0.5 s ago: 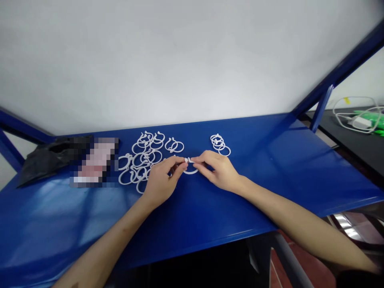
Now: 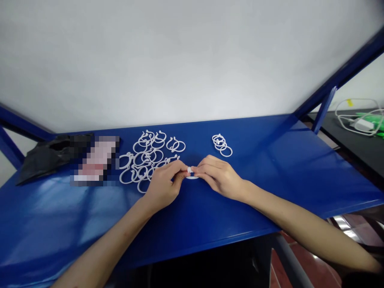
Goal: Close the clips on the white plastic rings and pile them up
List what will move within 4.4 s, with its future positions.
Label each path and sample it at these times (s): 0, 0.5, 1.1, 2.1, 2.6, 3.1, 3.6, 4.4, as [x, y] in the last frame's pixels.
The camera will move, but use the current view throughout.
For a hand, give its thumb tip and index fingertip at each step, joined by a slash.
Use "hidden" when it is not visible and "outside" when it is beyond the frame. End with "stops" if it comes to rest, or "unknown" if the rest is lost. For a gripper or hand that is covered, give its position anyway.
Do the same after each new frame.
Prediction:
white plastic clip ring: [192, 173] [208, 143] [217, 144] hidden hidden hidden hidden hidden
white plastic clip ring: hidden hidden hidden [194, 162] [197, 164] [195, 166] [192, 172] [218, 144]
left hand: [186, 169]/[187, 176] [183, 161]/[184, 151] [178, 160]/[178, 160] [187, 162]/[185, 160] [182, 160]/[182, 152] [188, 165]/[187, 164] [186, 165]/[186, 173] [179, 162]/[177, 165]
right hand: [199, 175]/[190, 174] [211, 147]/[207, 146] [225, 141]/[221, 140] [199, 162]/[192, 154] [200, 158]/[196, 157] [199, 163]/[197, 159] [197, 171]/[197, 175] [217, 144]/[217, 146]

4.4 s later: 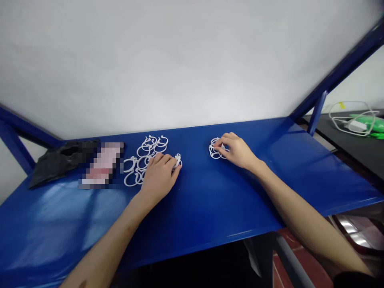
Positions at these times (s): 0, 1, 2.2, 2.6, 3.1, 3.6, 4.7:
white plastic clip ring: [176, 162] [187, 166] [190, 165] [192, 173] [214, 146] [216, 145] hidden
left hand: [180, 165]/[179, 168] [186, 162]/[189, 158] [190, 168]/[191, 161] [188, 169]/[189, 172] [177, 163]/[178, 157] [173, 165]/[175, 159] [174, 157]/[168, 144]
right hand: [216, 147]/[216, 149] [199, 173]/[196, 167] [193, 167]/[195, 164] [195, 171]/[196, 175] [213, 144]/[212, 145] [217, 144]/[218, 146] [224, 142]/[224, 143]

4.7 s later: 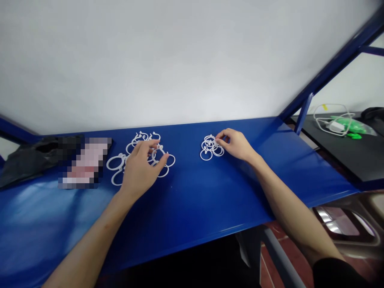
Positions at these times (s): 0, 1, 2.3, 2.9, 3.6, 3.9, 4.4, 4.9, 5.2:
white plastic clip ring: [157, 154] [189, 165] [186, 170] [217, 140] hidden hidden hidden hidden hidden
white plastic clip ring: hidden [184, 168] hidden [178, 168] [178, 168] [182, 165] [187, 169] [187, 173] [207, 140]
left hand: [166, 154]/[160, 141] [186, 172]/[184, 153] [181, 168]/[184, 173] [172, 166]/[174, 160] [172, 161]/[171, 163] [175, 161]/[173, 165] [180, 167]/[183, 173] [182, 170]/[183, 177] [177, 161]/[175, 153]
right hand: [217, 140]/[217, 141] [191, 161]/[190, 160] [191, 171]/[185, 172] [219, 136]/[217, 137] [221, 133]/[221, 135] [191, 164]/[189, 156] [191, 169]/[185, 166] [190, 174]/[186, 173] [207, 141]/[208, 141]

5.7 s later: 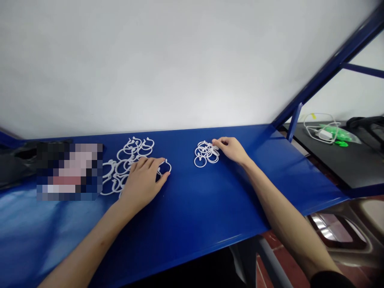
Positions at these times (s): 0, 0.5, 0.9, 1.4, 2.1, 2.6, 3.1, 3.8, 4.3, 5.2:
white plastic clip ring: hidden [170, 169] [172, 169] [171, 169] [172, 171] [174, 170] [183, 167] [187, 170] [179, 175] [196, 149]
white plastic clip ring: hidden hidden hidden [165, 173] [165, 175] [167, 174] [179, 171] [160, 169] [166, 165] [166, 165]
left hand: [166, 171]/[164, 161] [172, 173]/[169, 160] [175, 174]/[171, 160] [174, 174]/[170, 161] [175, 176]/[171, 161] [176, 176]/[172, 160] [176, 175]/[176, 160] [157, 163]/[159, 162] [173, 170]/[174, 170] [168, 168]/[170, 159]
right hand: [212, 140]/[214, 149] [214, 140]/[214, 147] [216, 139]/[216, 142] [218, 151]/[212, 142] [217, 147]/[214, 148] [216, 139]/[215, 136] [189, 167]/[187, 161] [191, 168]/[185, 165] [184, 175]/[179, 169] [199, 155]/[192, 151]

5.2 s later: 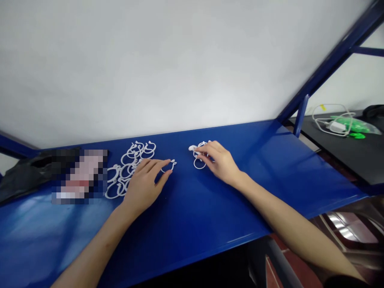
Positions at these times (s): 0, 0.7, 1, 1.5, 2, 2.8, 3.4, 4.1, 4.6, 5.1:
white plastic clip ring: [197, 150] [210, 161] [209, 164] [211, 167] stops
white plastic clip ring: [168, 166] [168, 166] [170, 167] [177, 172] [179, 175] [180, 184] [179, 184] [206, 150] [209, 150] hidden
left hand: [170, 170]/[173, 161] [169, 172]/[170, 173] [172, 172]/[172, 173] [183, 181]/[181, 183] [174, 171]/[176, 171] [176, 180]/[177, 186] [178, 180]/[176, 188] [157, 165]/[155, 164] [151, 167]/[150, 170] [179, 180]/[183, 182]
right hand: [200, 156]/[193, 152] [212, 168]/[208, 163] [201, 163]/[199, 163] [181, 179]/[184, 178] [186, 174]/[183, 170] [186, 185]/[183, 184] [187, 184]/[184, 182] [209, 149]/[205, 147] [210, 150]/[206, 148] [184, 178]/[181, 168]

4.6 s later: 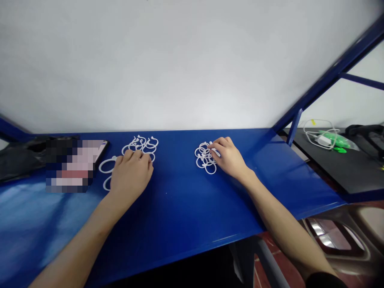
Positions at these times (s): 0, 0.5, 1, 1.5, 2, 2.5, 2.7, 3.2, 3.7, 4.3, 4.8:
white plastic clip ring: hidden [182, 166] [184, 167] [187, 173] [183, 177] [183, 168] [208, 143] [212, 149] [214, 148] hidden hidden
white plastic clip ring: hidden [149, 144] [149, 144] [149, 144] [149, 144] [149, 144] [149, 144] [150, 144] [151, 143] [186, 156] [190, 158]
left hand: [152, 162]/[150, 165] [180, 176]/[183, 178] [171, 167]/[178, 164] [183, 174]/[184, 177] [181, 175]/[180, 182] [178, 169]/[180, 167] [170, 163]/[172, 158] [157, 150]/[154, 147] [156, 147]/[153, 149] [186, 169]/[185, 172] [186, 164]/[186, 159]
right hand: [211, 150]/[207, 148] [186, 174]/[183, 164] [191, 168]/[187, 161] [192, 169]/[183, 162] [189, 177]/[182, 171] [189, 169]/[183, 165] [208, 146]/[207, 145] [212, 150]/[212, 150] [215, 143]/[213, 145] [191, 164]/[191, 161] [196, 161]/[195, 155]

